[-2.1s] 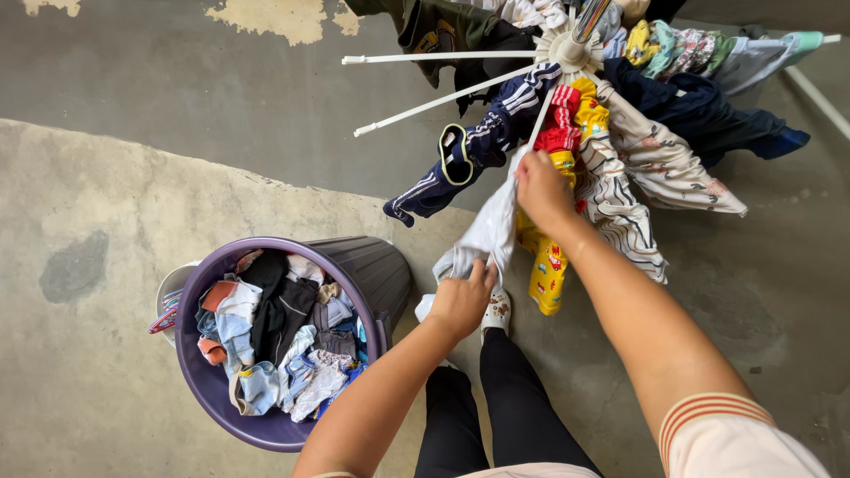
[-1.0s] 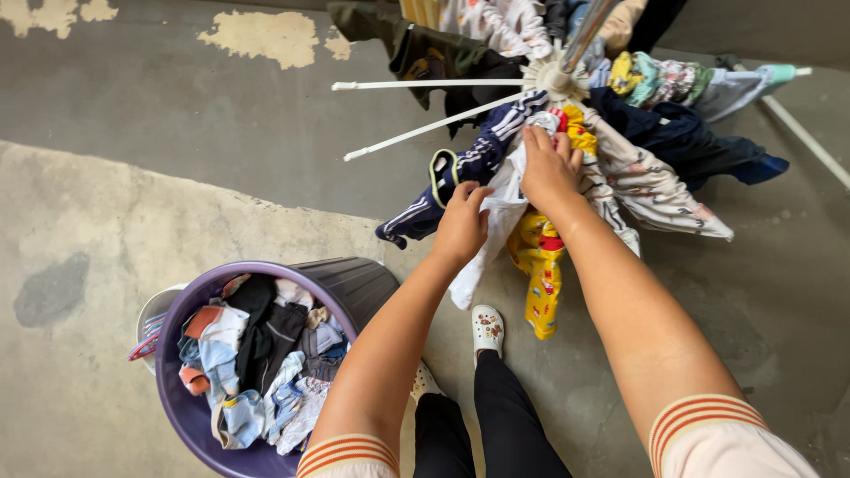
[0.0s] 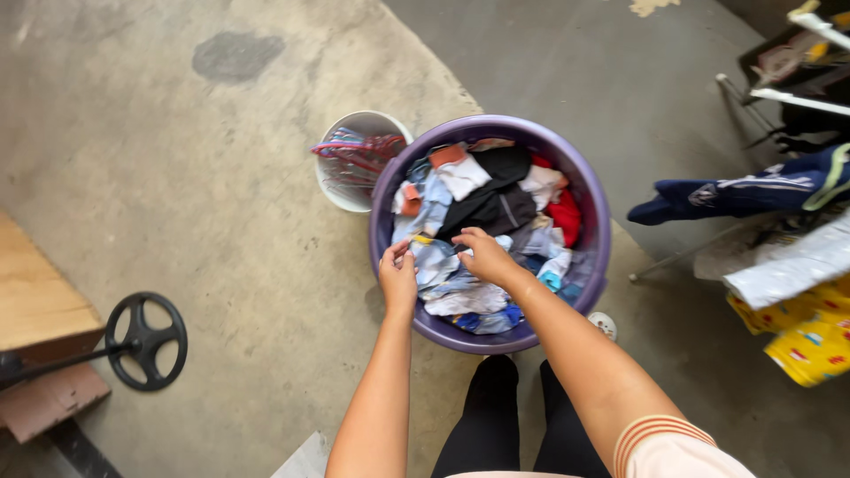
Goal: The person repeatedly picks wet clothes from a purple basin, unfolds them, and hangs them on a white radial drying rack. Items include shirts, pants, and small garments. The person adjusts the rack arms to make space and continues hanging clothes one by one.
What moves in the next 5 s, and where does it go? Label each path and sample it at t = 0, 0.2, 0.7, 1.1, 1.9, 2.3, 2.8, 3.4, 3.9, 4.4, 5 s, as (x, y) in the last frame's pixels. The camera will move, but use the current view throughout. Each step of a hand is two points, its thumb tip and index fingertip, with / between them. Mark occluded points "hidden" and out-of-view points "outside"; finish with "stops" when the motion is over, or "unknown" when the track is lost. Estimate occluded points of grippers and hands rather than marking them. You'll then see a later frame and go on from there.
blue patterned child's shirt: (433, 252) (424, 253) (427, 231) (519, 173) (572, 309) (641, 293) (628, 326) (637, 359) (610, 308) (617, 329) (610, 350)
left hand: (410, 253)/(406, 242) (399, 271)/(401, 264) (446, 268)/(399, 240) (502, 215)/(501, 214) (589, 288)/(569, 255) (589, 260)/(586, 256) (543, 212)/(559, 211) (598, 239)/(607, 225) (575, 250)/(559, 231) (604, 253)/(619, 234) (576, 237)/(580, 230)
right hand: (460, 257)/(455, 241) (449, 280)/(449, 260) (433, 278)/(419, 264) (617, 252)/(617, 176) (601, 250)/(618, 242) (590, 265)/(598, 236) (686, 253)/(678, 233) (644, 280)/(691, 210) (623, 220)/(626, 196) (636, 246)/(656, 225) (635, 267)/(612, 259)

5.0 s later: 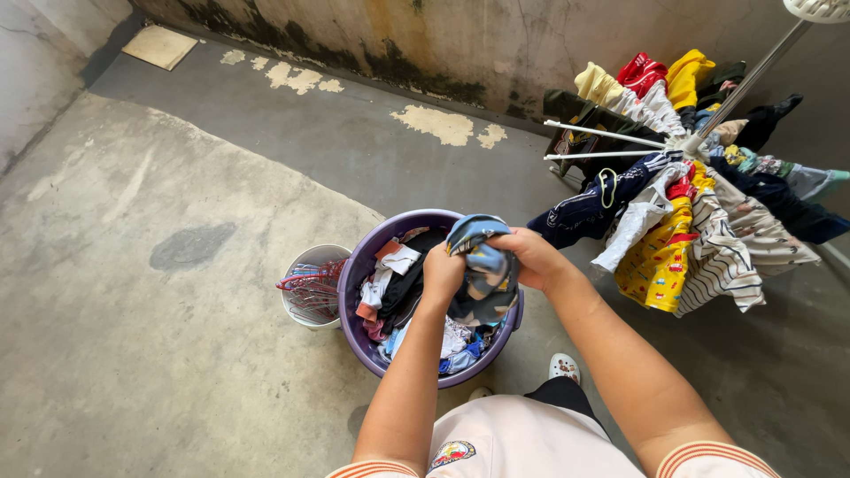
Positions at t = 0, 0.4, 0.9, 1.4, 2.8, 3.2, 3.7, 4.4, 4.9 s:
blue patterned child's shirt: (481, 266) (492, 273) (473, 247) (477, 222) (511, 265) (484, 251) (507, 248) (502, 214) (516, 220)
left hand: (462, 247)/(465, 247) (460, 244)/(488, 239) (483, 263)/(468, 234) (407, 243)/(401, 245) (493, 254)/(516, 243) (449, 228)/(481, 227) (449, 253)/(449, 258) (523, 238)/(520, 223) (495, 203)/(508, 191)
right hand: (490, 239)/(478, 242) (494, 238)/(488, 230) (490, 206)/(491, 210) (575, 154)/(569, 158) (516, 236)/(512, 221) (511, 228)/(494, 250) (538, 202)/(533, 209) (522, 222)/(512, 220) (559, 224)/(555, 222)

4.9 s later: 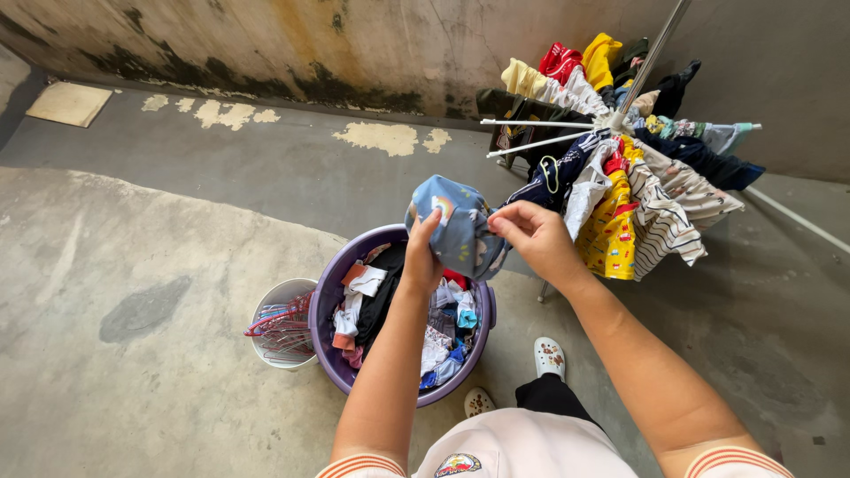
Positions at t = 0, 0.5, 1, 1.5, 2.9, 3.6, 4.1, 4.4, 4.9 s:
small white garment: (586, 190) (586, 190) (586, 190) (586, 190) (586, 190) (576, 196) (571, 199) (583, 198) (583, 198)
blue patterned child's shirt: (457, 226) (478, 217) (529, 214) (507, 127) (561, 285) (574, 270) (562, 264) (540, 305) (547, 277)
left hand: (433, 213)/(445, 198) (472, 219)/(466, 191) (515, 274)/(504, 256) (474, 194)/(472, 164) (570, 314)/(563, 317) (569, 279)/(551, 266) (559, 311)/(551, 304) (537, 330)/(535, 322) (546, 332)/(542, 329)
right hand: (496, 223)/(493, 221) (498, 224)/(488, 218) (587, 143)/(591, 143) (660, 98)/(675, 89) (569, 215)/(575, 219) (576, 203)/(584, 208) (580, 192)/(593, 194) (562, 267)/(561, 262) (564, 211)/(563, 212)

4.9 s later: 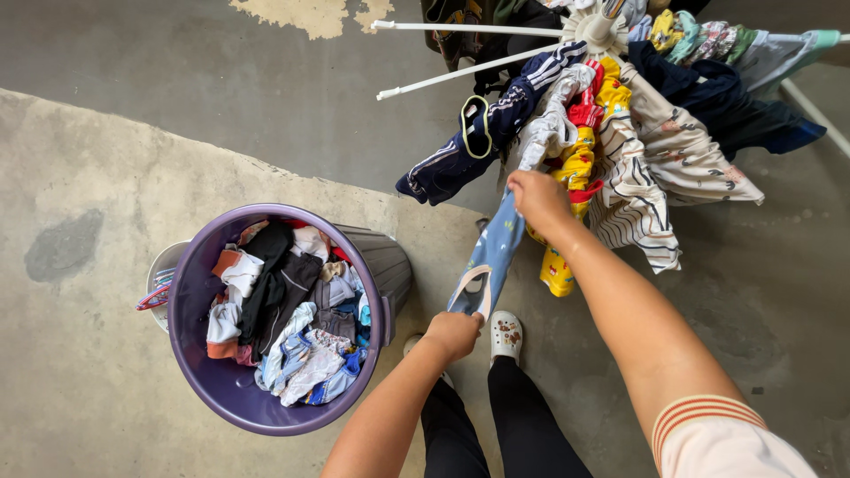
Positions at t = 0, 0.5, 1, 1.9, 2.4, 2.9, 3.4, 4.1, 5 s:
blue patterned child's shirt: (490, 255) (504, 203) (512, 174) (515, 217) stops
dark garment with thin light piping: (292, 292) (292, 292) (292, 292) (292, 292) (313, 290) (295, 316) (244, 339) (307, 323) (341, 335)
black shorts: (266, 268) (266, 268) (266, 268) (266, 268) (266, 268) (266, 268) (266, 268) (266, 268) (274, 293)
left hand: (475, 334)/(474, 326) (486, 274)/(498, 262) (517, 200)/(522, 192) (319, 285)/(305, 279) (273, 362)/(276, 355) (299, 347)/(303, 341) (251, 337)/(263, 330) (253, 344)/(242, 331) (280, 337)/(249, 330)
right hand: (509, 183)/(509, 182) (534, 123)/(535, 120) (531, 147)/(523, 143) (364, 235)/(358, 226) (340, 275)/(340, 246) (320, 334)/(325, 322) (311, 360)/(311, 344) (320, 294)/(321, 280) (255, 315)/(260, 320)

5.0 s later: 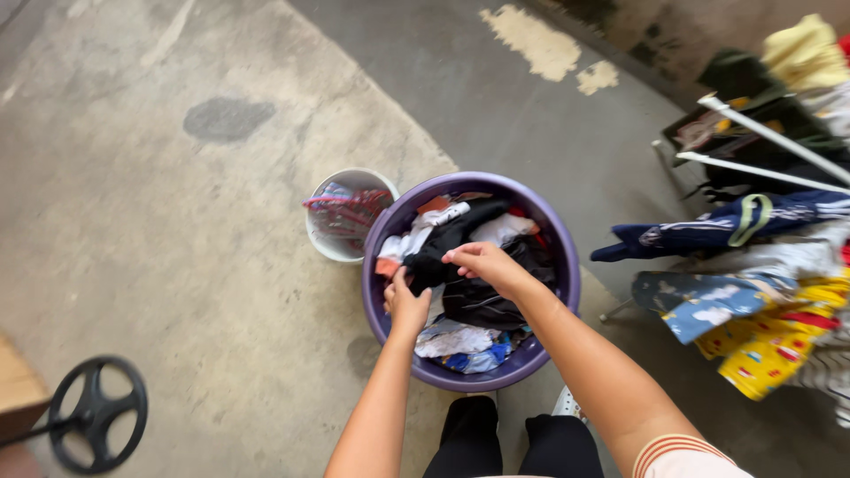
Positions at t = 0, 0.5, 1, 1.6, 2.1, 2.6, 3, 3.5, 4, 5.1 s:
black shorts: (448, 246) (520, 282) (490, 274) (544, 311) (555, 277) (514, 303) (574, 323) (528, 297) (603, 229) (560, 244)
left hand: (430, 288)/(404, 266) (474, 298)/(469, 288) (493, 258)/(493, 247) (503, 257)/(511, 253) (504, 258)/(573, 280) (531, 279)/(552, 291) (628, 367)/(632, 371) (525, 215)/(513, 232) (549, 271)/(569, 293) (503, 193)/(528, 186)
right hand: (453, 256)/(447, 263) (545, 217)/(535, 220) (502, 306)/(507, 263) (553, 288)/(555, 257) (575, 288)/(571, 266) (540, 298)/(522, 292) (575, 270)/(527, 262) (545, 281)/(521, 272) (616, 212)/(613, 193) (636, 232)/(672, 220)

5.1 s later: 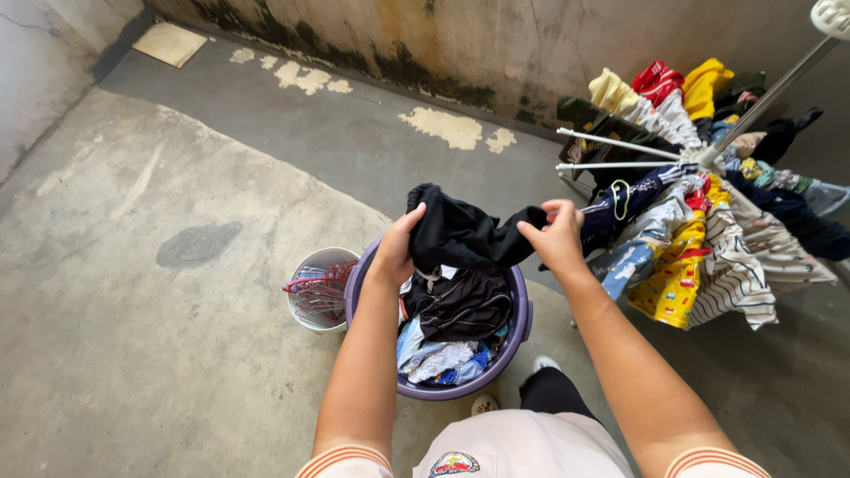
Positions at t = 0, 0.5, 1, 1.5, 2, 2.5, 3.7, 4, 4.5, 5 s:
black shorts: (467, 235) (489, 225) (478, 205) (475, 193) (512, 185) (610, 196) (599, 191) stops
white shirt with orange cuffs: (386, 291) (386, 291) (386, 291) (386, 291) (386, 291) (386, 291) (386, 291) (386, 291) (393, 298) (384, 268)
left hand: (419, 208)/(437, 204) (521, 188)/(522, 217) (455, 151)/(465, 173) (443, 167)/(443, 176) (474, 148)/(479, 154) (565, 157)/(563, 153) (440, 216)/(441, 214) (379, 274)/(381, 272) (372, 317)/(375, 316) (400, 296)/(400, 291)
right hand: (521, 223)/(541, 210) (497, 199)/(481, 193) (497, 160)/(488, 161) (529, 156)/(530, 163) (574, 153)/(571, 157) (672, 167)/(683, 167) (501, 191)/(499, 186) (434, 252)/(432, 250) (394, 304)/(405, 288) (382, 245)/(375, 246)

